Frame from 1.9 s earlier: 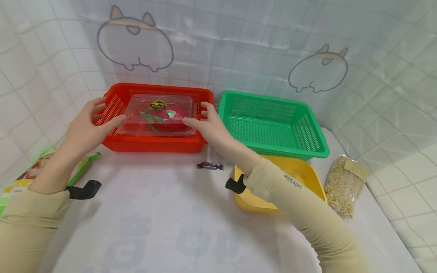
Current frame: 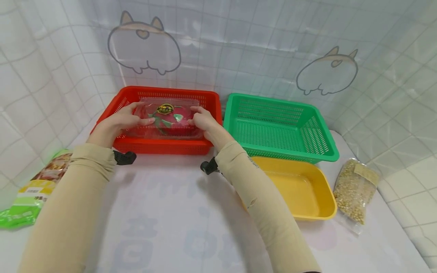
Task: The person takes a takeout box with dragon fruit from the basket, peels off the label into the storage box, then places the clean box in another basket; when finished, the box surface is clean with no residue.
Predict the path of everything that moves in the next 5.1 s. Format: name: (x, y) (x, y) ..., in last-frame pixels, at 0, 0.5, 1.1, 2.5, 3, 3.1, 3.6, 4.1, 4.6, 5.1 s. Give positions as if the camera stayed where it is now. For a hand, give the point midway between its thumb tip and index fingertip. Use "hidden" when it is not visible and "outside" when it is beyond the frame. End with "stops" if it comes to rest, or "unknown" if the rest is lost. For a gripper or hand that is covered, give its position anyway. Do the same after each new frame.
clear plastic box with dragon fruit: (166, 119) (166, 118) (165, 114) (164, 120) (159, 131) (159, 135) (153, 155) (152, 179) (155, 187) (156, 188)
black and yellow label sticker: (165, 109) (165, 109) (164, 104) (162, 101) (161, 117) (161, 121) (153, 143) (151, 168) (156, 174) (157, 176)
left hand: (141, 109) (141, 110) (139, 101) (121, 98) (109, 115) (108, 119) (102, 142) (110, 164) (119, 175) (121, 175)
right hand: (183, 113) (183, 114) (183, 109) (192, 109) (195, 127) (195, 131) (192, 154) (188, 175) (190, 177) (190, 179)

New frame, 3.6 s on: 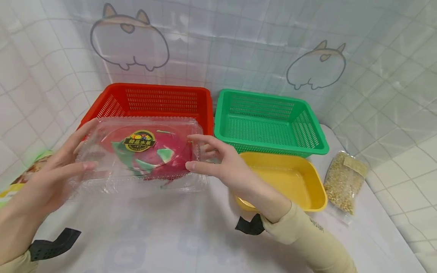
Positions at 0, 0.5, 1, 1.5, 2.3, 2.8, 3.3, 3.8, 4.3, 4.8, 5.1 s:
clear plastic box with dragon fruit: (141, 154) (141, 179) (145, 187) stops
black and yellow label sticker: (140, 141) (139, 167) (145, 173) (146, 175) stops
left hand: (86, 142) (95, 165) (106, 176) stops
right hand: (181, 151) (178, 174) (181, 176) (181, 177) (179, 181) (154, 175) (142, 174) (144, 178) (147, 173) stops

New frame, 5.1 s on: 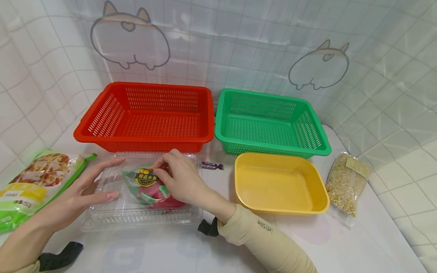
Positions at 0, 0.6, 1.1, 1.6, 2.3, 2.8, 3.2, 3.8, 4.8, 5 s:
black and yellow label sticker: (145, 177) (145, 178) (144, 178) (144, 179) (144, 177) (143, 177) (143, 177) (145, 175) (183, 176) (199, 176)
right hand: (146, 173) (146, 174) (145, 175) (144, 175) (144, 175) (144, 175) (144, 174) (145, 168) (185, 175) (196, 176)

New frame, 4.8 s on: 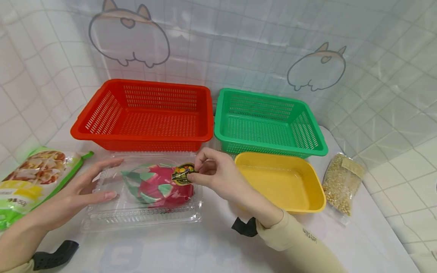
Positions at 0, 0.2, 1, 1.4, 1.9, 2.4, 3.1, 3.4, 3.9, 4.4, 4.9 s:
black and yellow label sticker: (184, 174) (199, 174) (255, 170) (260, 175) (259, 173) (257, 171) (256, 180) (258, 182) (265, 184) stops
right hand: (185, 174) (196, 175) (252, 173) (257, 178) (257, 174) (254, 171) (254, 180) (254, 182) (258, 184) (262, 181) (267, 192)

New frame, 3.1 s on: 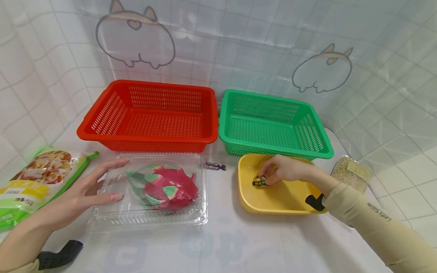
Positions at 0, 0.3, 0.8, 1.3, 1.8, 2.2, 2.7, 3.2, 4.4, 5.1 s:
black and yellow label sticker: (260, 182) (263, 184) (269, 187) stops
right hand: (258, 182) (258, 185) (262, 186) (267, 184) (272, 194) (275, 192) (257, 162) (205, 168) (186, 180) (187, 183)

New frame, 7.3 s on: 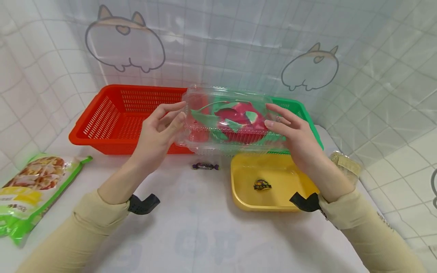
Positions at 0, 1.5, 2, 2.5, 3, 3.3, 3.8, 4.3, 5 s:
clear plastic box with dragon fruit: (231, 121) (257, 112) (261, 118) (261, 124) stops
left hand: (178, 110) (221, 97) (232, 105) (241, 114) (242, 117) (241, 117) (239, 116) (238, 117) (234, 123)
right hand: (263, 112) (281, 101) (281, 110) (279, 117) (277, 121) (277, 122) (277, 122) (279, 122) (282, 126)

